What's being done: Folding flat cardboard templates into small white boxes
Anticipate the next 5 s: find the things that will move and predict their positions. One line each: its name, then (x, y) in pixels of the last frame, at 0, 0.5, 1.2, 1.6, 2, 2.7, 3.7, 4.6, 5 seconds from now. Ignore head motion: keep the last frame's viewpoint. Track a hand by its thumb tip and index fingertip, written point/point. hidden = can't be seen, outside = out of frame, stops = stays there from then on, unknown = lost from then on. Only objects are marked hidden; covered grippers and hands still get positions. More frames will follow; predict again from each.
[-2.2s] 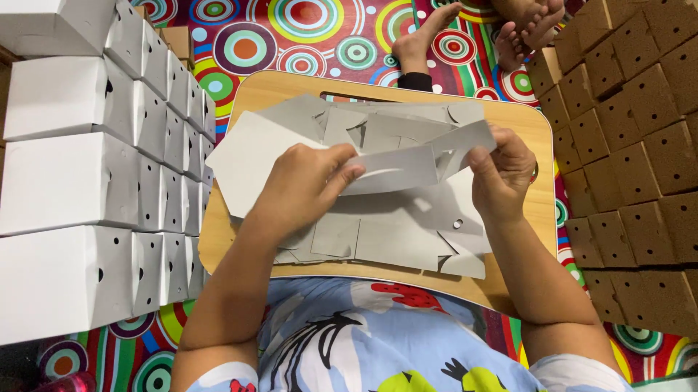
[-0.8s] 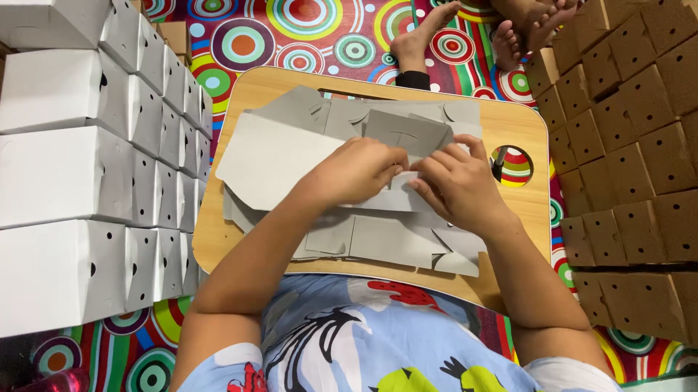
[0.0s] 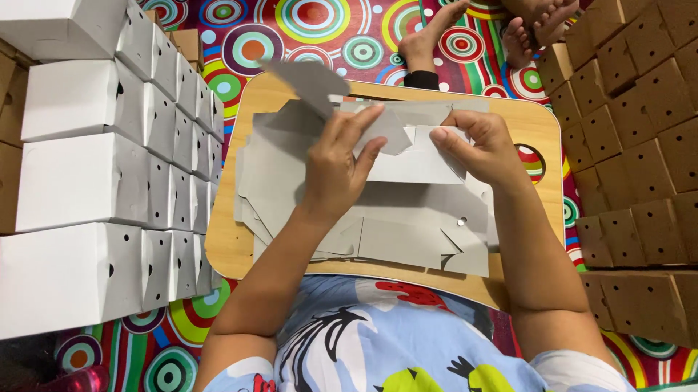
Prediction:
white cardboard box template: (398, 147) (402, 149) (406, 149) (403, 151) (315, 108) (379, 147) (409, 167) (408, 179) (411, 165)
left hand: (381, 136)/(375, 105) (392, 141)/(389, 114) (394, 147)/(405, 120) (387, 183)/(393, 131) (327, 172)/(260, 142) (353, 203)/(309, 157) (390, 215)/(392, 150) (394, 229)/(389, 152) (405, 225)/(398, 130)
right hand: (435, 132)/(440, 145) (424, 144)/(428, 150) (426, 149)/(429, 153) (435, 157)/(431, 131) (430, 165)/(473, 70) (399, 201)/(464, 114) (422, 138)/(438, 99) (466, 139)/(487, 82) (416, 164)/(424, 106)

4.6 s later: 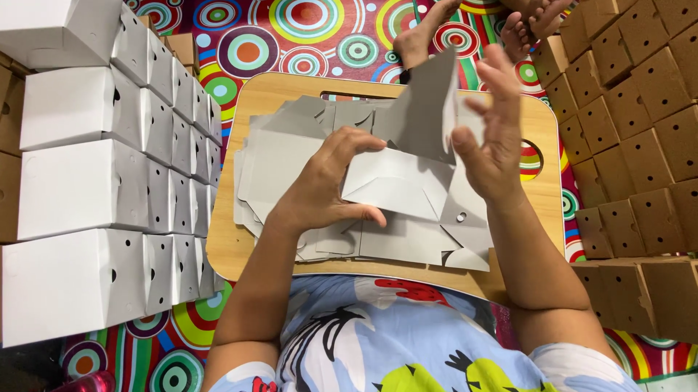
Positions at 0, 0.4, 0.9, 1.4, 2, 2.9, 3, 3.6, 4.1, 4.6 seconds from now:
white cardboard box template: (401, 174) (404, 160) (389, 181) (362, 161) (369, 158) (372, 160) (370, 159) (371, 164) (367, 165) (359, 168)
left hand: (389, 225)/(381, 148) (399, 221)/(389, 126) (377, 179)/(363, 131) (333, 178)/(316, 117) (395, 214)/(354, 149) (394, 217)/(365, 143) (395, 215)/(361, 142) (377, 183)/(343, 137) (368, 187)/(341, 139) (357, 181)/(329, 135)
right hand: (457, 132)/(476, 74) (409, 159)/(414, 101) (385, 226)/(395, 121) (430, 206)/(413, 155) (418, 145)/(387, 128) (424, 158)/(394, 162) (423, 171)/(396, 158) (401, 155)/(389, 120) (403, 149)/(384, 122) (388, 176)/(371, 127)

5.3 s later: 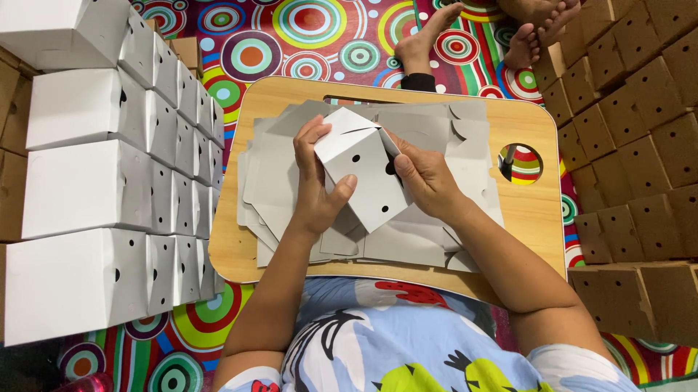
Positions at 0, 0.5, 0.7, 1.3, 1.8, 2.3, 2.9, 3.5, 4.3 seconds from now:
white cardboard box template: (362, 169) (353, 166) (349, 167) (347, 161) (346, 159) (348, 158) (348, 154) (363, 179) (357, 159)
left hand: (356, 180)/(326, 128) (380, 173)/(377, 161) (382, 172)/(366, 174) (395, 199)/(373, 188) (388, 194)/(370, 189) (393, 197)/(371, 189) (367, 160)/(352, 165) (360, 215)/(328, 129) (370, 214)/(347, 176)
right hand: (399, 158)/(379, 130) (381, 188)/(369, 141) (375, 212)/(365, 138) (383, 203)/(375, 144) (379, 195)/(369, 144) (384, 187)/(369, 141) (367, 220)/(370, 145) (394, 223)/(403, 142) (393, 203)/(402, 141)

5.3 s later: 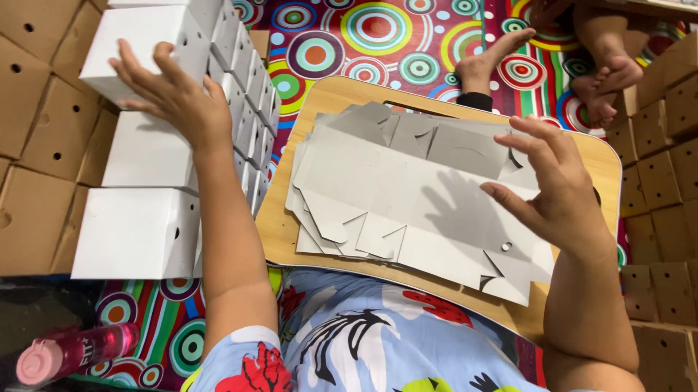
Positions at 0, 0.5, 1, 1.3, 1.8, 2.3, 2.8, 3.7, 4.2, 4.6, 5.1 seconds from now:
white cardboard box template: (147, 54) (165, 57) stops
white cardboard box template: (409, 196) (424, 197) stops
left hand: (201, 87)/(175, 54) (458, 152)/(462, 118) (453, 160)/(458, 136) (453, 160)/(457, 131) (452, 156)/(453, 126) (462, 158)/(455, 124) (460, 158)/(458, 148) (459, 154)/(477, 143) (459, 155)/(479, 145) (455, 164)/(455, 161) (454, 172)/(455, 152)
right hand: (487, 183)/(501, 139) (514, 170)/(534, 141) (522, 172)/(543, 152) (524, 174)/(542, 154) (521, 184)/(536, 162) (531, 183)/(527, 161) (539, 176)/(528, 171) (540, 172)/(544, 165) (543, 170)/(549, 164) (539, 169)/(562, 140) (534, 174)/(559, 149)

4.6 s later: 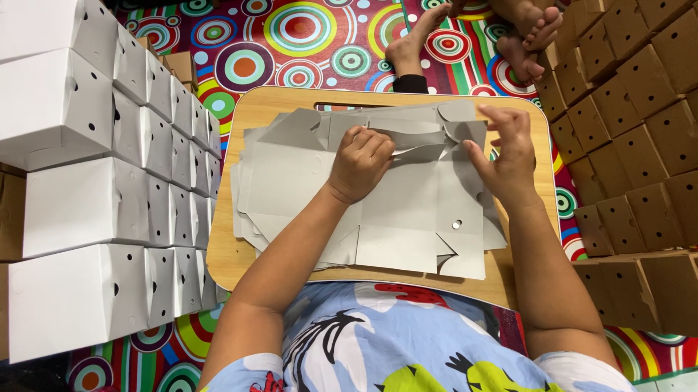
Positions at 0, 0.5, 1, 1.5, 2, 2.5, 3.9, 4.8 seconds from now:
left hand: (392, 152)/(390, 150) (392, 161)/(388, 141) (395, 158)/(399, 143) (404, 147)/(402, 149) (410, 141)/(411, 131) (383, 138)/(395, 138) (411, 151)/(406, 159) (408, 147)/(407, 152)
right hand: (467, 142)/(479, 111) (466, 147)/(482, 119) (449, 154)/(462, 123) (475, 148)/(493, 122) (472, 141)/(491, 111) (553, 134)/(517, 93) (457, 146)/(448, 150) (443, 151)/(447, 148)

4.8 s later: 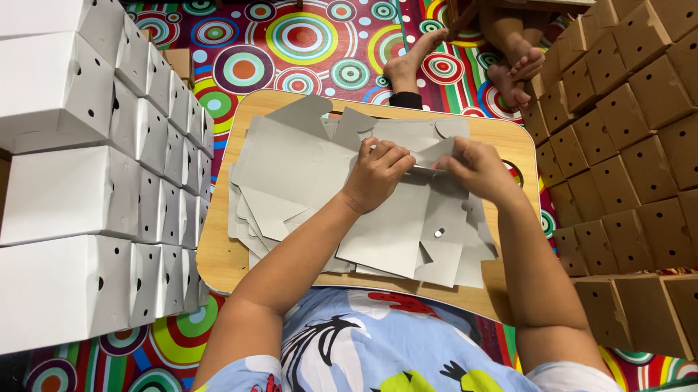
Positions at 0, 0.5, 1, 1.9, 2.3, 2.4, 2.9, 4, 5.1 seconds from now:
white cardboard box template: (365, 191) (365, 187) (364, 188) (362, 187) (359, 187) (360, 187) (359, 186) (363, 168) (367, 170)
left hand: (409, 159)/(408, 164) (400, 155)/(406, 157) (400, 155)/(406, 155) (398, 149)/(407, 144) (396, 148)/(407, 142) (396, 149)/(409, 140) (405, 148)/(413, 134) (385, 169)/(379, 160) (392, 160)/(397, 165)
right hand: (442, 165)/(446, 162) (424, 148)/(422, 158) (424, 153)/(415, 142) (433, 143)/(430, 136) (427, 158)/(420, 144) (433, 165)/(423, 140) (434, 242)/(435, 233) (431, 149)/(449, 145) (408, 159)/(418, 150)

